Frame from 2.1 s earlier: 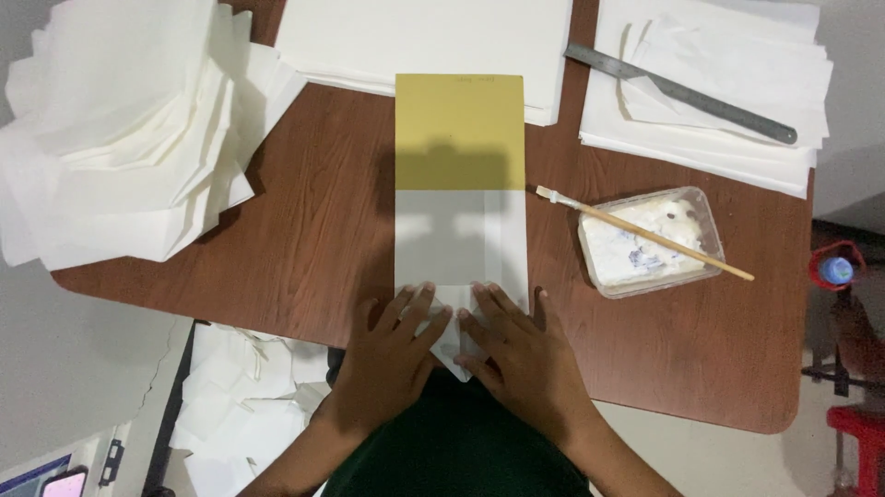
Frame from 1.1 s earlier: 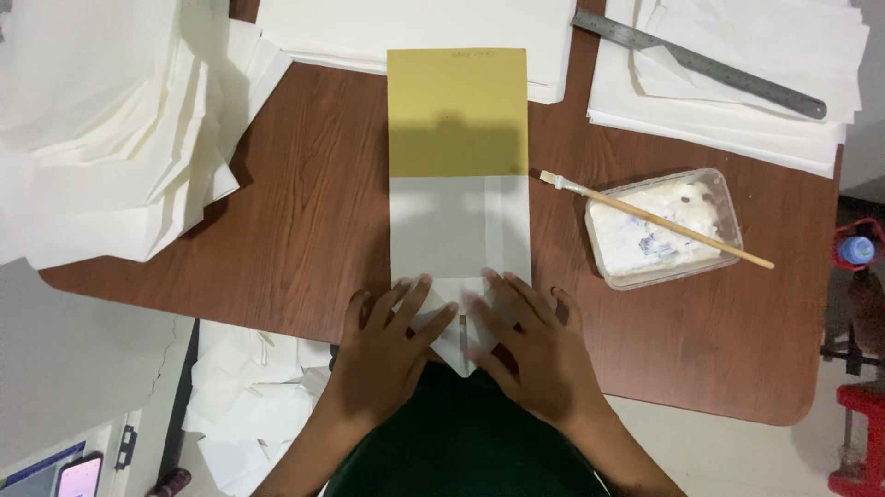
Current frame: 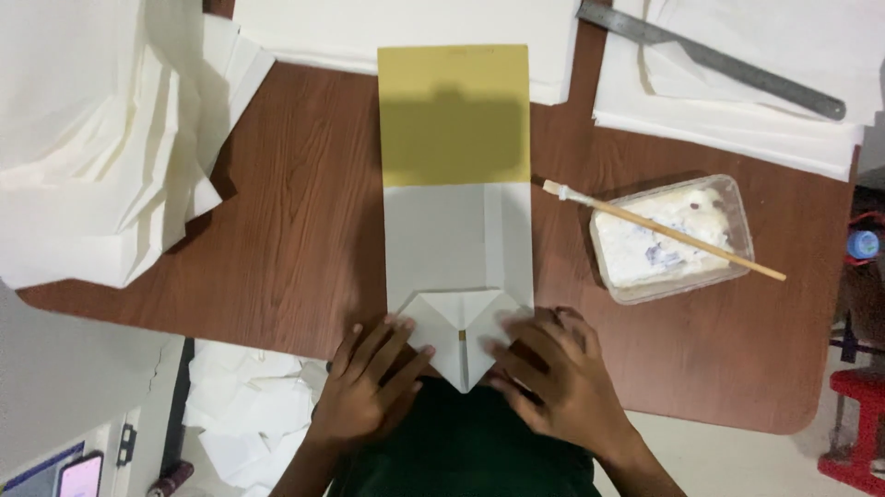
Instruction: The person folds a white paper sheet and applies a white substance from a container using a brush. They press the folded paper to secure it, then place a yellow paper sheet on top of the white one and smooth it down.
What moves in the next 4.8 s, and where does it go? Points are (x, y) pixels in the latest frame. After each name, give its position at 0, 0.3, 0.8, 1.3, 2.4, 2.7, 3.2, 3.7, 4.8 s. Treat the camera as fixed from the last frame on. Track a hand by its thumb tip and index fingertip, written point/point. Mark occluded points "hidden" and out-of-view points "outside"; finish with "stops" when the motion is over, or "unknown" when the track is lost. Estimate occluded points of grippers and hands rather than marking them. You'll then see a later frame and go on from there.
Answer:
folded white paper bag: (459, 271) (459, 270) (458, 279) (459, 273) (458, 266) (459, 265) (459, 266) (458, 268) (435, 280)
yellow paper sheet: (455, 115) (453, 116) (452, 124) (451, 118) (453, 116) (454, 112) (453, 113) (452, 115) (411, 116)
left hand: (419, 383)/(429, 350) (432, 377)/(435, 371) (437, 378)/(436, 381) (435, 368)/(430, 367) (433, 346)/(438, 339) (430, 354)/(449, 327) (421, 344)/(442, 317) (454, 386)/(445, 314) (399, 335)/(352, 286)
right hand: (496, 379)/(491, 346) (482, 387)/(480, 370) (477, 393)/(478, 390) (479, 376)/(484, 365) (472, 332)/(489, 340) (474, 332)/(496, 334) (490, 324)/(501, 319) (468, 383)/(488, 327) (488, 313)/(515, 267)

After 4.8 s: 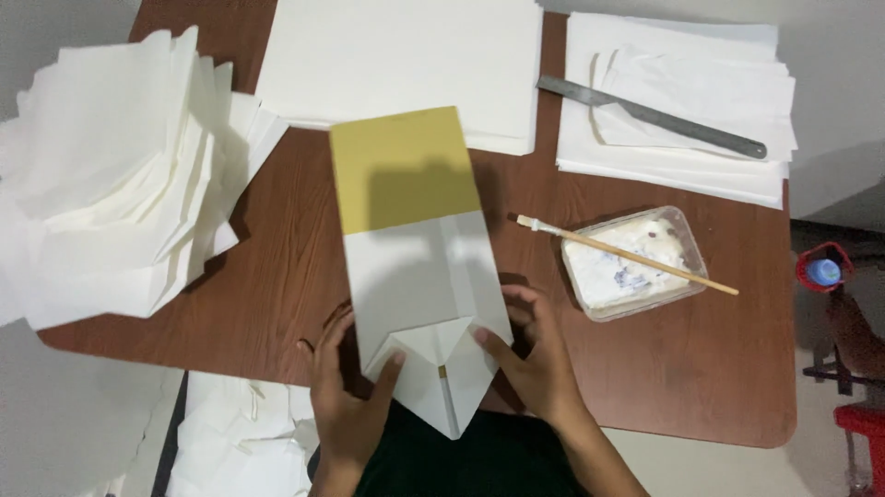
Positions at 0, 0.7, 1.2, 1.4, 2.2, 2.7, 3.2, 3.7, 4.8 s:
folded white paper bag: (430, 311) (403, 239) stops
yellow paper sheet: (405, 170) (398, 110) stops
long wooden brush: (625, 255) (631, 255) (865, 249) (858, 234) (786, 296) (763, 218) (833, 308) (837, 218) (817, 226)
clear plastic glue container: (633, 262) (633, 262) (633, 262) (638, 266) (609, 277) (609, 287) (602, 281) (596, 287) (584, 294)
left hand: (399, 353)/(356, 313) (471, 323)/(447, 273) (621, 342)/(597, 230) (615, 318)/(600, 225) (611, 334)/(591, 232) (613, 341)/(600, 240) (610, 328)/(589, 233) (599, 333)/(578, 230) (595, 336)/(572, 233)
right hand: (478, 331)/(500, 291) (617, 255)/(617, 241) (803, 227)/(795, 202) (769, 238)/(729, 242) (695, 243)/(695, 253) (708, 240)/(699, 258) (727, 247)/(710, 246) (738, 203)/(716, 214) (732, 229)/(723, 251)

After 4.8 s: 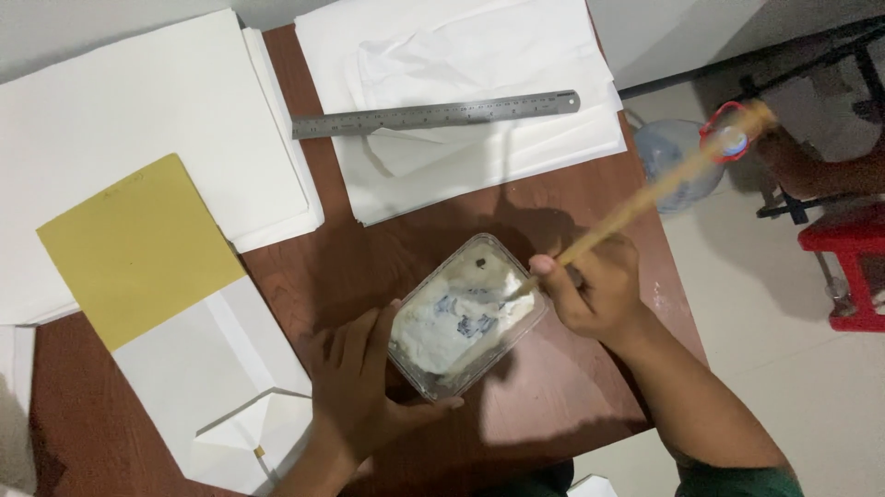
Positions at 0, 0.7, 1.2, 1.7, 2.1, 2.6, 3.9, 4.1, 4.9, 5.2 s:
folded white paper bag: (214, 385) (214, 385) (214, 385) (214, 385) (214, 385) (214, 385) (236, 381) (273, 393) (266, 399) (266, 400)
long wooden brush: (629, 210) (586, 270) (577, 278) (600, 285) (604, 365) (661, 267) (656, 167) (543, 409) outside outside
left hand: (462, 405)/(392, 305) (465, 403)/(395, 307) (462, 403)/(395, 304) (463, 401)/(395, 304) (465, 402)/(395, 304) (466, 400)/(393, 301) (230, 496)/(218, 452) outside/(252, 466) outside/(245, 475) outside/(242, 476)
right hand: (535, 258)/(544, 276) (484, 317)/(492, 318) (486, 314)/(502, 320) (489, 303)/(479, 293) (484, 332)/(497, 322) (524, 292)/(530, 295) (655, 184)/(684, 176) (497, 415)/(500, 392) outside outside

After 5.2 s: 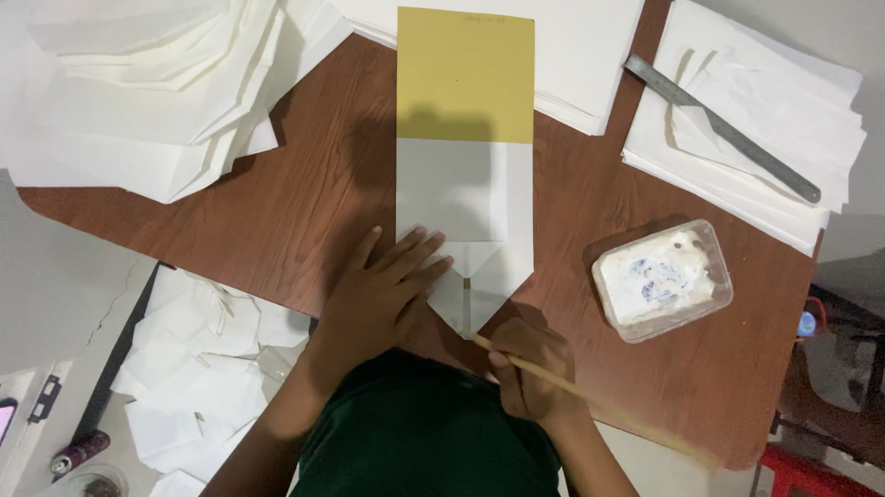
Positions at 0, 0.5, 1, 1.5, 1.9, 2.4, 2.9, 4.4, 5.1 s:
long wooden brush: (588, 399) (606, 369) (607, 392) (646, 314) (566, 400) (560, 412) (598, 397) (601, 422) (588, 419)
right hand: (494, 346)/(491, 349) (502, 339)/(496, 348) (513, 339)/(502, 337) (559, 313)/(556, 322) (531, 358)/(533, 350) (511, 361)/(511, 358) (516, 349)/(510, 353) (490, 359)/(510, 365) (499, 342)/(503, 358)

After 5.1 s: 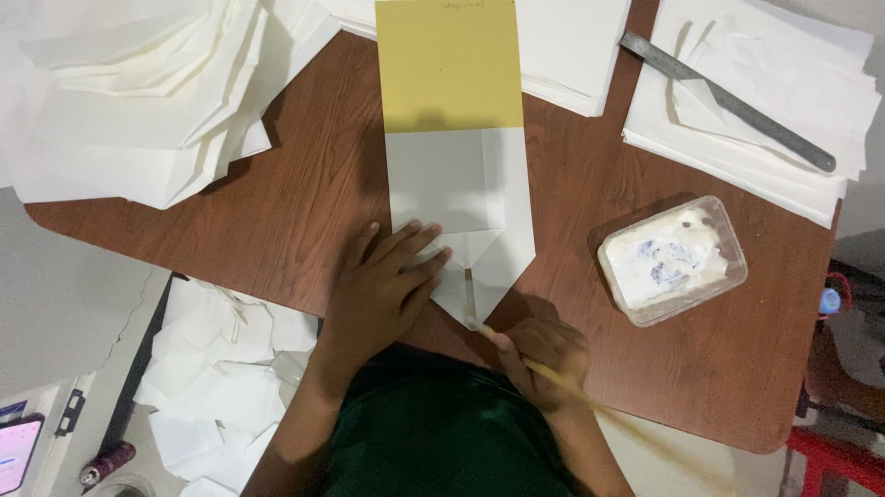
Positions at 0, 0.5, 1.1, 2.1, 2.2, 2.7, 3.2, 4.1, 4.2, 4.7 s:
folded white paper bag: (460, 218) (458, 220) (460, 222) (459, 220) (460, 221) (493, 210) (536, 195) (495, 209) (484, 214) (467, 217)
long wooden brush: (597, 406) (622, 394) (597, 376) (655, 350) (637, 333) (640, 354) (616, 314) (662, 276) stops
left hand: (433, 274)/(449, 255) (437, 278)/(450, 257) (416, 273)/(453, 256) (401, 281)/(447, 253) (398, 283)/(445, 253) (535, 310)/(538, 313) (589, 267)/(588, 271) (458, 248)/(495, 234) (425, 261)/(469, 239) (436, 276)/(452, 255)
right hand: (503, 332)/(508, 348) (522, 327)/(532, 349) (473, 316)/(496, 337) (573, 322)/(556, 330) (577, 307)/(561, 317) (586, 319)/(575, 318) (734, 342)/(728, 347) (787, 335)/(804, 333) (768, 347)/(778, 347) (486, 328)/(492, 324)

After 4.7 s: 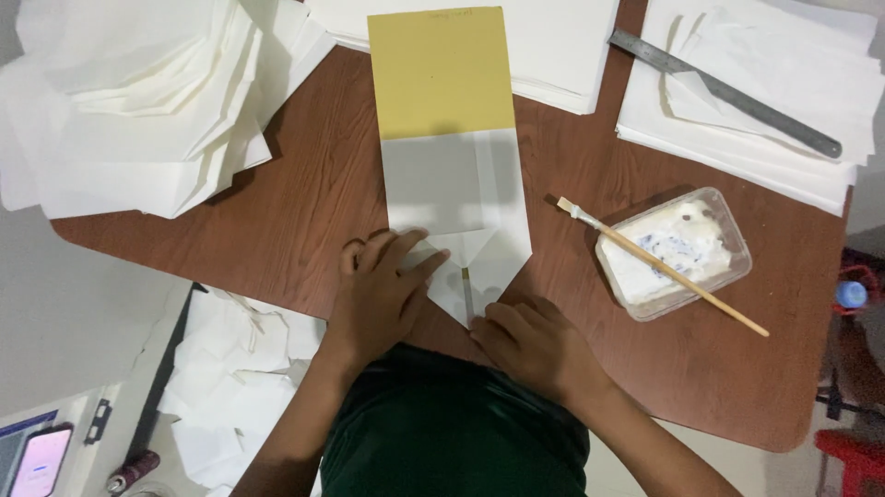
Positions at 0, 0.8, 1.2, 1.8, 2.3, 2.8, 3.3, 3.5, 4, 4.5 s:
folded white paper bag: (456, 218) (449, 215) (451, 214) (454, 211) (453, 212) (452, 210) (451, 211) (450, 215) (452, 232) (447, 247)
yellow paper sheet: (442, 72) (441, 72) (440, 73) (436, 74) (435, 75) (436, 75) (435, 74) (435, 77) (440, 93) (436, 107)
left hand: (428, 277)/(443, 256) (433, 291)/(437, 257) (443, 296)/(437, 255) (447, 288)/(443, 250) (447, 289)/(456, 260) (449, 288)/(459, 258) (446, 284)/(448, 269) (448, 285)/(448, 251) (454, 332)/(451, 282) (421, 300)/(436, 296)
right hand: (479, 327)/(485, 324) (465, 276)/(473, 261) (491, 293)/(495, 282) (489, 274)/(499, 275) (491, 268)/(503, 274) (479, 262)/(502, 222) (473, 256)/(491, 220) (479, 262)/(487, 240) (471, 332)/(487, 281) (488, 358)/(491, 389)

